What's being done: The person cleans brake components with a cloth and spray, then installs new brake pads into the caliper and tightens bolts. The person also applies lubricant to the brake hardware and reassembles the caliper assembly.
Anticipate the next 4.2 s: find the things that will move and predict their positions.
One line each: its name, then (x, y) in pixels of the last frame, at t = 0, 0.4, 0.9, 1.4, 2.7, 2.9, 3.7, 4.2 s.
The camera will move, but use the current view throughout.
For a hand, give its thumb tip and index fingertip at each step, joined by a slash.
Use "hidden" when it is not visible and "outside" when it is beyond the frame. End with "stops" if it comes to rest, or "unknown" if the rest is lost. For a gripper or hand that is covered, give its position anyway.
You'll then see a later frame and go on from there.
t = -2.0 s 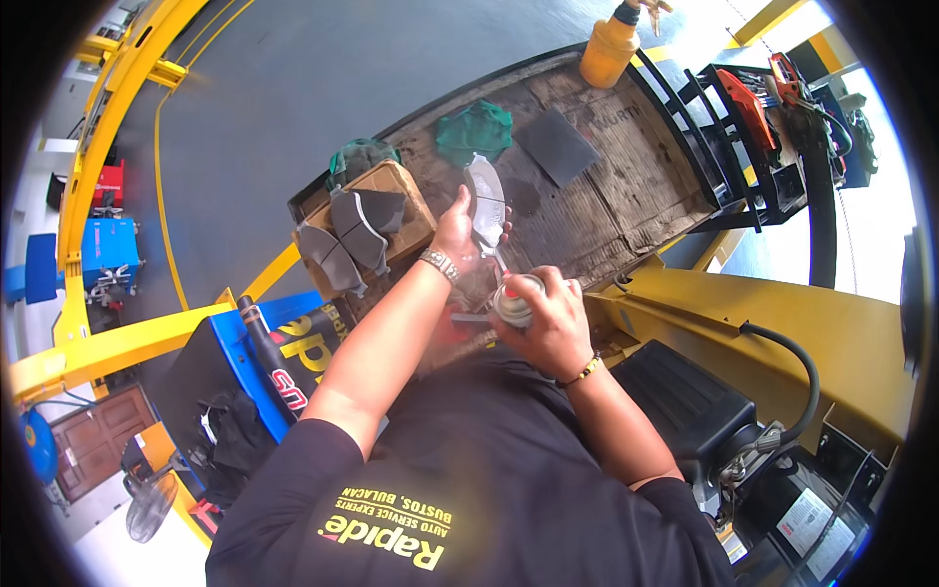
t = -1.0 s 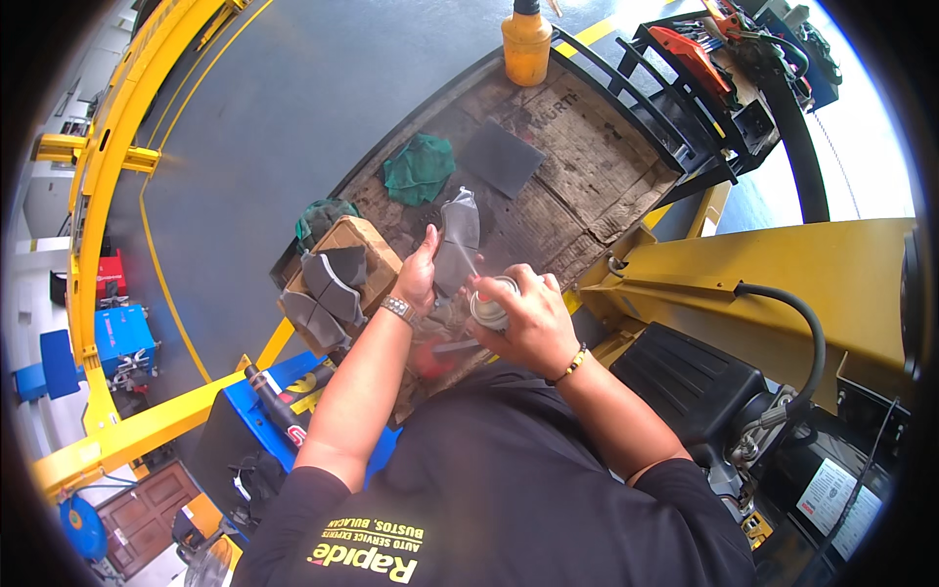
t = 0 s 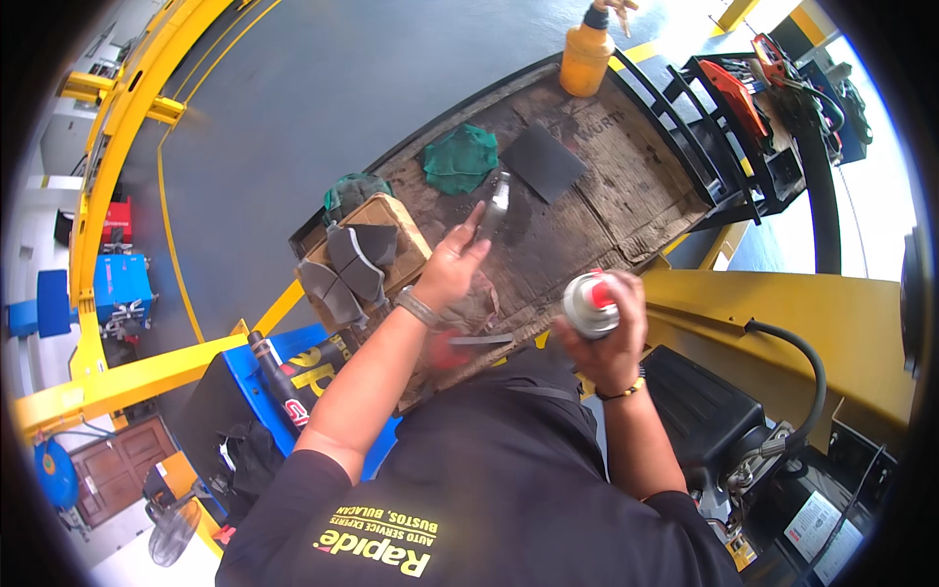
pair of grey brake pads: (493, 210) (497, 249) (378, 354) (393, 365) (381, 370) (380, 368) (399, 368) (396, 359)
aerosol can with red nozzle: (590, 305) (639, 203) (648, 204) stops
green and black cloth: (461, 158) (461, 158) (461, 158) (458, 162) (532, 168) (500, 171) (557, 138) outside
left hand: (484, 243)/(482, 208) (478, 283)/(480, 233) (382, 382)/(361, 336) (392, 390)/(374, 361) (383, 398)/(362, 371) (382, 394)/(358, 369) (407, 394)/(380, 369) (399, 384)/(376, 361)
right hand: (558, 316)/(599, 281) (627, 190)/(685, 166) (671, 185)/(693, 173) (472, 148)/(471, 136) (535, 122)/(538, 138) (489, 137)/(526, 141) (552, 130)/(545, 131) (498, 39)/(507, 21)

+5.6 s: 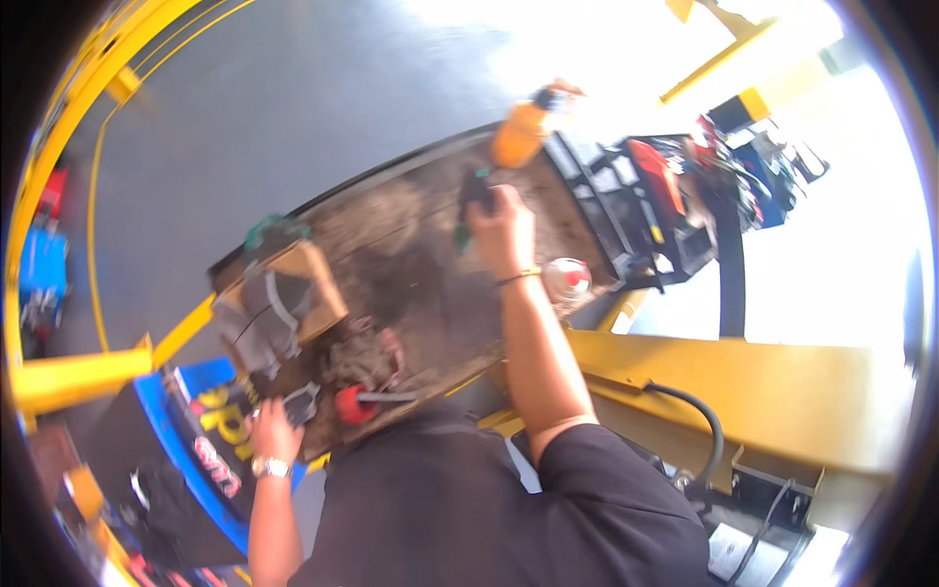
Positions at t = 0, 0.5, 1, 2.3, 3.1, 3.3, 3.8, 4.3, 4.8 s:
pair of grey brake pads: (298, 405) (300, 403) (299, 405) (273, 415) (288, 403) (295, 402) (299, 409) (313, 402) (306, 409)
green and black cloth: (474, 205) (462, 225) (500, 219) (476, 237) stops
green and black cloth: hidden hidden hidden (720, 218) (705, 232) (664, 191) (502, 87) (576, 123) (424, 263)
left hand: (301, 431)/(279, 397) (299, 433)/(279, 400) (299, 432)/(277, 399) (281, 439)/(251, 406) (296, 426)/(267, 396) (301, 423)/(271, 397) (309, 422)/(277, 401) (300, 414)/(292, 399) (302, 430)/(283, 413)
right hand: (505, 201)/(517, 196) (521, 220)/(495, 204) (541, 216)/(524, 200) (730, 226)/(734, 219) (722, 231)/(723, 229) (669, 190)/(696, 182) (442, 126)/(446, 126) (494, 107)/(512, 113) (439, 220)/(430, 213)

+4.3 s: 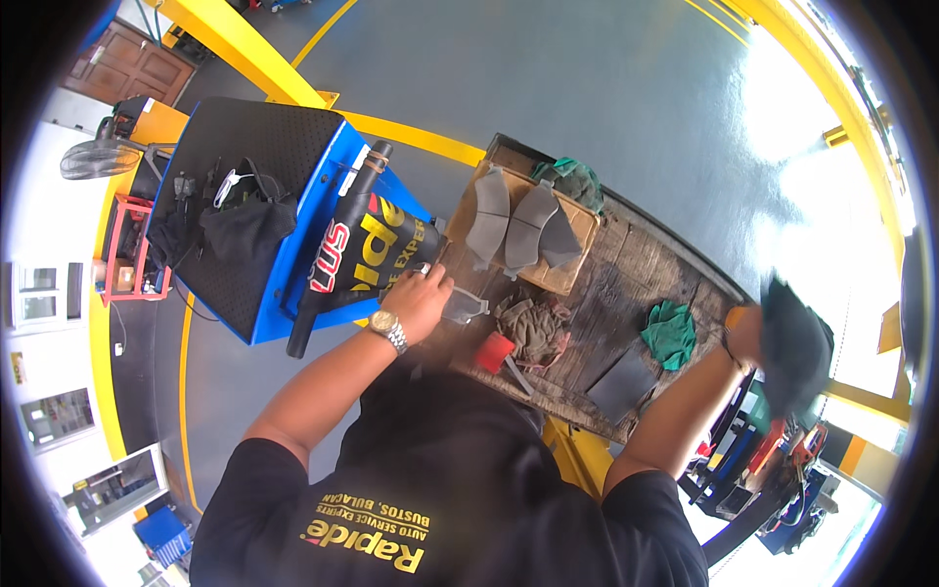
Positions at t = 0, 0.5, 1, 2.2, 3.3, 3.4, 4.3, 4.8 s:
pair of grey brake pads: (459, 305) (445, 303) (361, 312) (227, 328) (229, 443) (220, 443) (151, 464) (168, 526)
pair of grey brake pads: (508, 223) (508, 223) (508, 223) (511, 223) hidden hidden (137, 465) (160, 524)
green and black cloth: (794, 349) (647, 320) (507, 313) (526, 295) hidden hidden hidden hidden
left hand: (439, 302)/(445, 285) (422, 311)/(424, 285) (375, 340)/(364, 297) (234, 345)/(237, 308) (219, 437)/(226, 429) (212, 437)/(218, 430) (145, 463)/(146, 451) (160, 520)/(163, 516)
right hand: (772, 286)/(774, 299) (685, 310)/(684, 298) (508, 269)/(552, 261) (520, 234)/(562, 216) (161, 386)/(165, 358) (156, 396)/(159, 370) (138, 468)/(138, 456) (158, 522)/(160, 516)

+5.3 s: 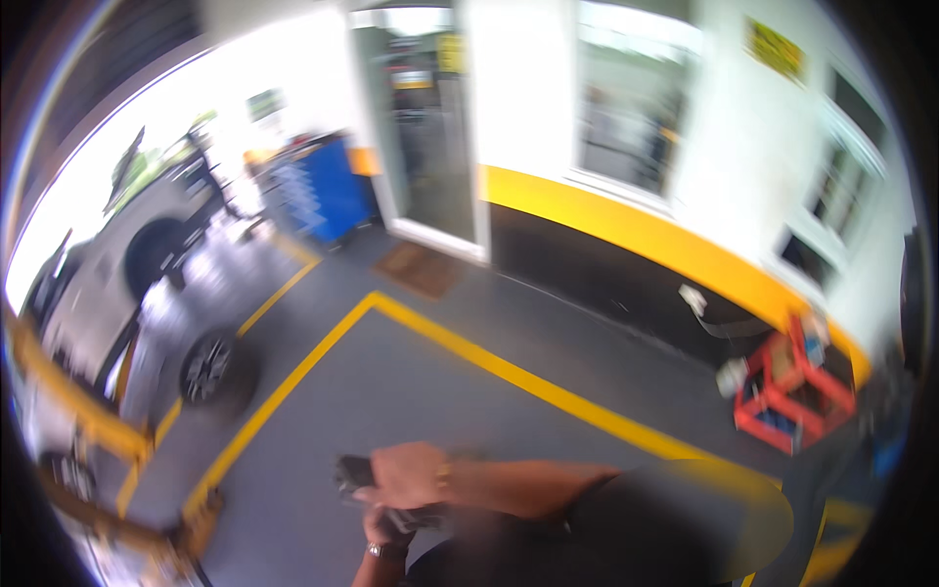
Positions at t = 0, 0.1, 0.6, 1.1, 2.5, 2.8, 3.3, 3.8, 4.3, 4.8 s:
pair of grey brake pads: (384, 506) (354, 471) (321, 326) (494, 325) hidden (817, 374) (800, 403) (781, 389) (785, 373) (762, 346)
pair of grey brake pads: (374, 481) (333, 443) (331, 325) (504, 329) hidden (816, 374) (800, 406) (781, 390) (787, 376) hidden
green and black cloth: hidden (416, 411) (414, 319) (594, 455) (830, 336) (827, 375) (806, 395) (787, 383) (794, 374) (774, 367)
left hand: (375, 504)/(395, 479) (327, 464)/(352, 440) (313, 318)/(343, 314) (495, 317)/(519, 332) (814, 321)/(814, 339) (820, 361)/(813, 384) (805, 390)/(800, 406) (780, 388)/(782, 386) (785, 374)/(787, 377) (779, 363)/(776, 363)
right hand: (364, 495)/(396, 478) (320, 447)/(352, 440) (415, 301)/(419, 298) (613, 477)/(638, 462) (823, 340)/(832, 340) (824, 374)/(831, 376) (810, 428)/(808, 431) (798, 414)/(799, 419) (796, 411)/(802, 415) (770, 448)/(774, 454)

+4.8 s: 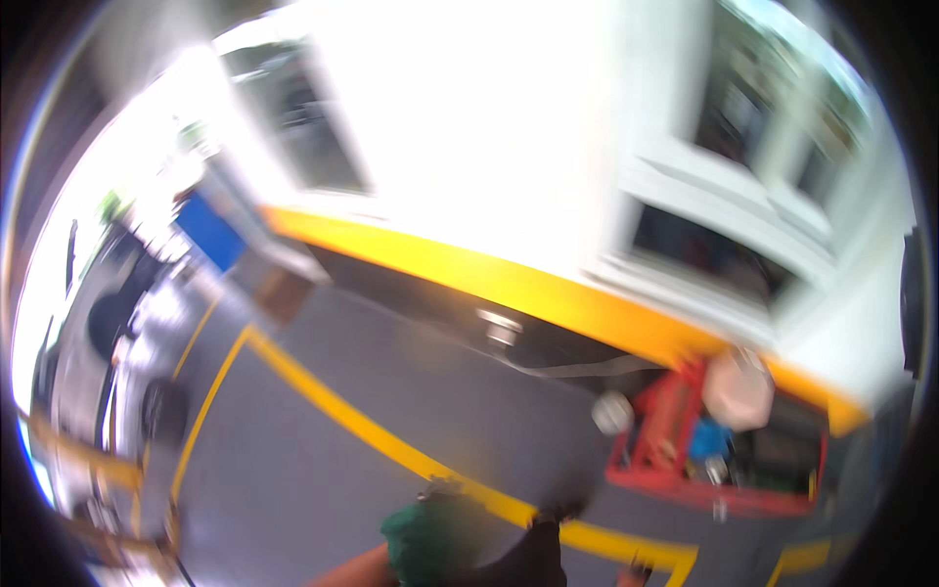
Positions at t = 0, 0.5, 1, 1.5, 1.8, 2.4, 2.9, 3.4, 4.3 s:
pair of grey brake pads: (439, 489) hidden hidden hidden hidden hidden hidden (137, 270) (165, 228)
pair of grey brake pads: hidden hidden hidden hidden hidden hidden hidden (138, 267) (165, 224)
green and black cloth: (433, 537) (231, 487) (190, 482) (150, 389) (150, 357) (139, 348) (137, 312) (138, 273) (165, 225)
brake piston spreader tool: (638, 569) (417, 480) (264, 357) (277, 336) (241, 319) (197, 296) (176, 280) (143, 268) hidden
left hand: (469, 530)/(479, 522) (242, 480)/(234, 465) (198, 463)/(192, 465) (159, 374)/(154, 375) (154, 348)/(155, 349) (138, 346)/(140, 344) (137, 310)/(139, 309) (142, 268)/(142, 267) (164, 226)/(170, 223)
right hand: (625, 551)/(641, 553) (409, 426)/(433, 412) (263, 368)/(272, 361) (268, 346)/(281, 345) (259, 325)/(270, 325) (193, 298)/(201, 299) (173, 282)/(179, 284) (140, 270)/(146, 268) (161, 225)/(167, 217)

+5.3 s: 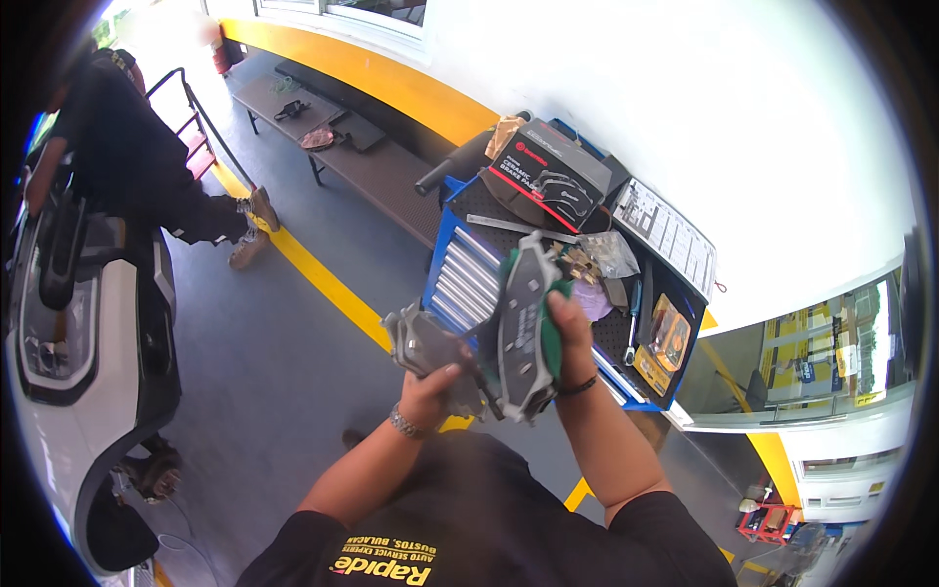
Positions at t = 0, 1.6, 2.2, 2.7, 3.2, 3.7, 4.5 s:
pair of grey brake pads: (433, 360) (323, 417) (303, 452) (271, 502) (233, 568) (196, 573) (152, 556)
pair of grey brake pads: (524, 326) (580, 165) (580, 165) (580, 165) (580, 165) hidden hidden
green and black cloth: (549, 323) (575, 278) (559, 266) (598, 290) (304, 552) (199, 585) (191, 536)
brake piston spreader tool: hidden (389, 417) (361, 440) (315, 480) (258, 546) (184, 544) (156, 543)
metal brake pad clips: (580, 264) (560, 270) (548, 263) (598, 242) (262, 488) (195, 552) (180, 554)
left hand: (452, 370)/(451, 337) (318, 427)/(331, 388) (288, 460)/(297, 417) (255, 510)/(260, 469) (221, 575)/(214, 542) (193, 570)/(192, 554) (156, 563)/(156, 547)
right hand: (550, 289)/(530, 276) (571, 290)/(580, 263) (567, 285)/(571, 260) (597, 255)/(611, 246) (269, 524)/(264, 497) (194, 586)/(183, 575) (166, 514)/(176, 518)

